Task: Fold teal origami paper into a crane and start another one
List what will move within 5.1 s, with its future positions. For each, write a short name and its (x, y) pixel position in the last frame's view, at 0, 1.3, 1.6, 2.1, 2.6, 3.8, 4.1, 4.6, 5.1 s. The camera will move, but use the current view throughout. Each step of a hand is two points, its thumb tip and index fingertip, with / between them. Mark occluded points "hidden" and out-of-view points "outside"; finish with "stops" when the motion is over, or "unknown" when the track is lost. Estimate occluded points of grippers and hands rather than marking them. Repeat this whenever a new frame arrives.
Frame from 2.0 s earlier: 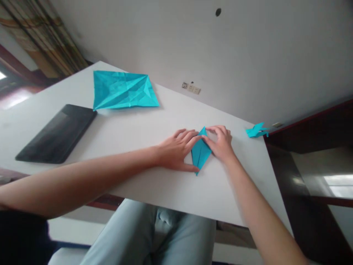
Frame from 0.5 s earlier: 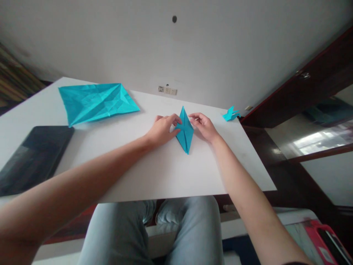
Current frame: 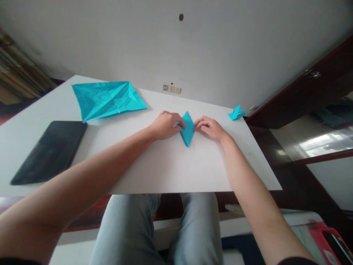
left hand: (179, 127)/(184, 128) (184, 125)/(185, 120) (184, 128)/(186, 116) (187, 130)/(182, 120) (185, 130)/(185, 122) (187, 127)/(185, 131) (187, 127)/(185, 131) (185, 129)/(185, 128) (185, 130)/(187, 130)
right hand: (196, 128)/(194, 130) (204, 112)/(194, 124) (191, 125)/(193, 121) (191, 127)/(194, 118) (189, 125)/(185, 115) (188, 128)/(188, 126) (189, 127)/(190, 127) (189, 128)/(189, 124) (189, 130)/(190, 127)

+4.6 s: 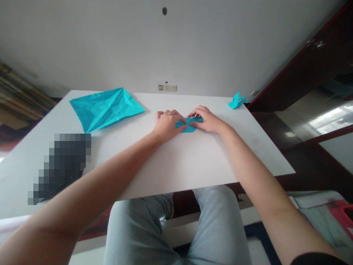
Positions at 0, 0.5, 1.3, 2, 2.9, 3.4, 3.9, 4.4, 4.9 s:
folded teal origami paper: (189, 125) (190, 128) (191, 130) (191, 127) (190, 116) (189, 123) (190, 127) stops
left hand: (185, 126)/(185, 125) (186, 127)/(187, 127) (189, 131)/(188, 133) (188, 132)/(183, 126) (178, 117)/(184, 115) (178, 126)/(184, 123) (187, 127)/(186, 125) stops
right hand: (190, 124)/(189, 120) (189, 126)/(191, 123) (191, 132)/(192, 129) (193, 134)/(194, 128) (193, 118)/(192, 116) (192, 125)/(191, 125) (192, 132)/(191, 127) (191, 124)/(188, 121) (189, 123)/(188, 121)

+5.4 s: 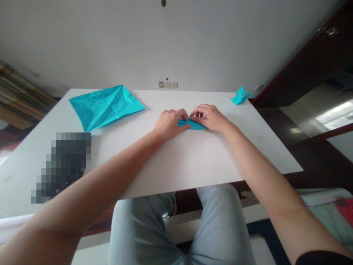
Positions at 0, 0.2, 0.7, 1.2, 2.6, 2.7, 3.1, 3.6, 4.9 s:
folded teal origami paper: (191, 124) (191, 126) (191, 126) (194, 125) (191, 127) (191, 126) (191, 126) (193, 126) (188, 113)
left hand: (187, 126)/(188, 119) (187, 126)/(188, 120) (187, 126)/(187, 123) (187, 126)/(189, 124) (189, 131)/(189, 129) (189, 130)/(190, 128) (189, 126)/(190, 125) (190, 129)/(191, 126) (180, 116)/(180, 115)
right hand: (190, 119)/(191, 120) (190, 120)/(192, 122) (192, 122)/(193, 122) (193, 116)/(194, 118) (192, 129)/(195, 126) (192, 129)/(194, 125) (192, 129)/(193, 124) (194, 132)/(194, 125) (196, 109)/(201, 111)

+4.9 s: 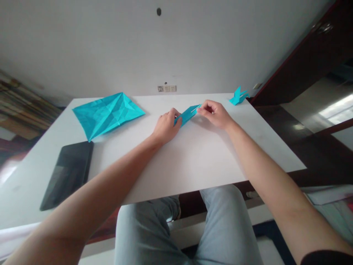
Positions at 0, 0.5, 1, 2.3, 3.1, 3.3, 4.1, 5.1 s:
left hand: (179, 119)/(179, 118) (188, 114)/(181, 118) (191, 111)/(182, 117) (188, 109)/(175, 107) (183, 114)/(186, 107) (188, 115)/(187, 108) (191, 114)/(183, 116) (195, 118)/(190, 118)
right hand: (194, 111)/(200, 113) (187, 118)/(190, 116) (188, 114)/(194, 110) (188, 112)/(194, 102) (194, 105)/(189, 106) (193, 107)/(188, 106) (188, 114)/(193, 112) (190, 109)/(196, 111)

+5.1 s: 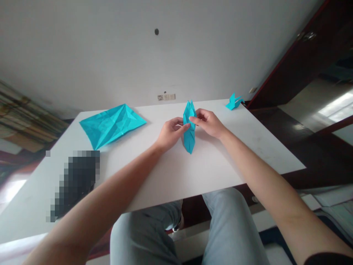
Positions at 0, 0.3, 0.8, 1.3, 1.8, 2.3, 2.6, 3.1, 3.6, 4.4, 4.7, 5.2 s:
folded teal origami paper: (189, 127) (187, 126) (189, 121) (184, 121) (185, 122) (185, 113) (184, 114) (185, 114) (183, 114) (186, 122) stops
left hand: (194, 125)/(189, 125) (190, 121)/(179, 120) (188, 124)/(186, 122) (187, 117)/(183, 122) (188, 118)/(185, 125) (186, 116)/(188, 124) (189, 118)/(187, 127) (188, 116)/(185, 125) (187, 117)/(187, 122) (186, 116)/(185, 124) (187, 117)/(183, 121) (181, 115)/(179, 119)
right hand: (188, 117)/(194, 118) (188, 116)/(194, 122) (186, 120)/(195, 123) (186, 123)/(185, 125) (189, 131)/(185, 125) (188, 121)/(191, 111) (188, 121)/(190, 112) (189, 120)/(192, 111) (188, 121)/(191, 113) (196, 113)/(190, 125) (186, 124)/(187, 123) (189, 131)/(185, 124)

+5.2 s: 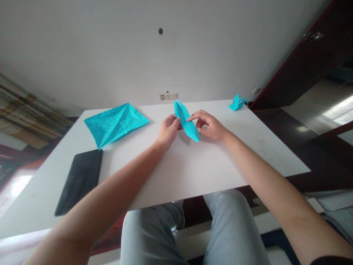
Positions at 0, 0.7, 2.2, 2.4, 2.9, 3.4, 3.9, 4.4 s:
folded teal origami paper: (186, 122) (188, 119) (190, 115) (192, 120) (193, 120) (192, 118) (193, 119) (189, 114)
left hand: (184, 114)/(182, 119) (195, 120)/(189, 122) (193, 122)/(191, 120) (193, 123)/(191, 122) (195, 123)/(186, 123) (195, 123)/(184, 124) (192, 122)/(186, 117) (191, 118)/(183, 120)
right hand: (192, 131)/(188, 124) (192, 120)/(194, 120) (191, 119)/(196, 115) (191, 121)/(195, 118) (192, 121)/(196, 115) (193, 125)/(192, 119) (191, 124)/(189, 124) (190, 124)/(193, 111)

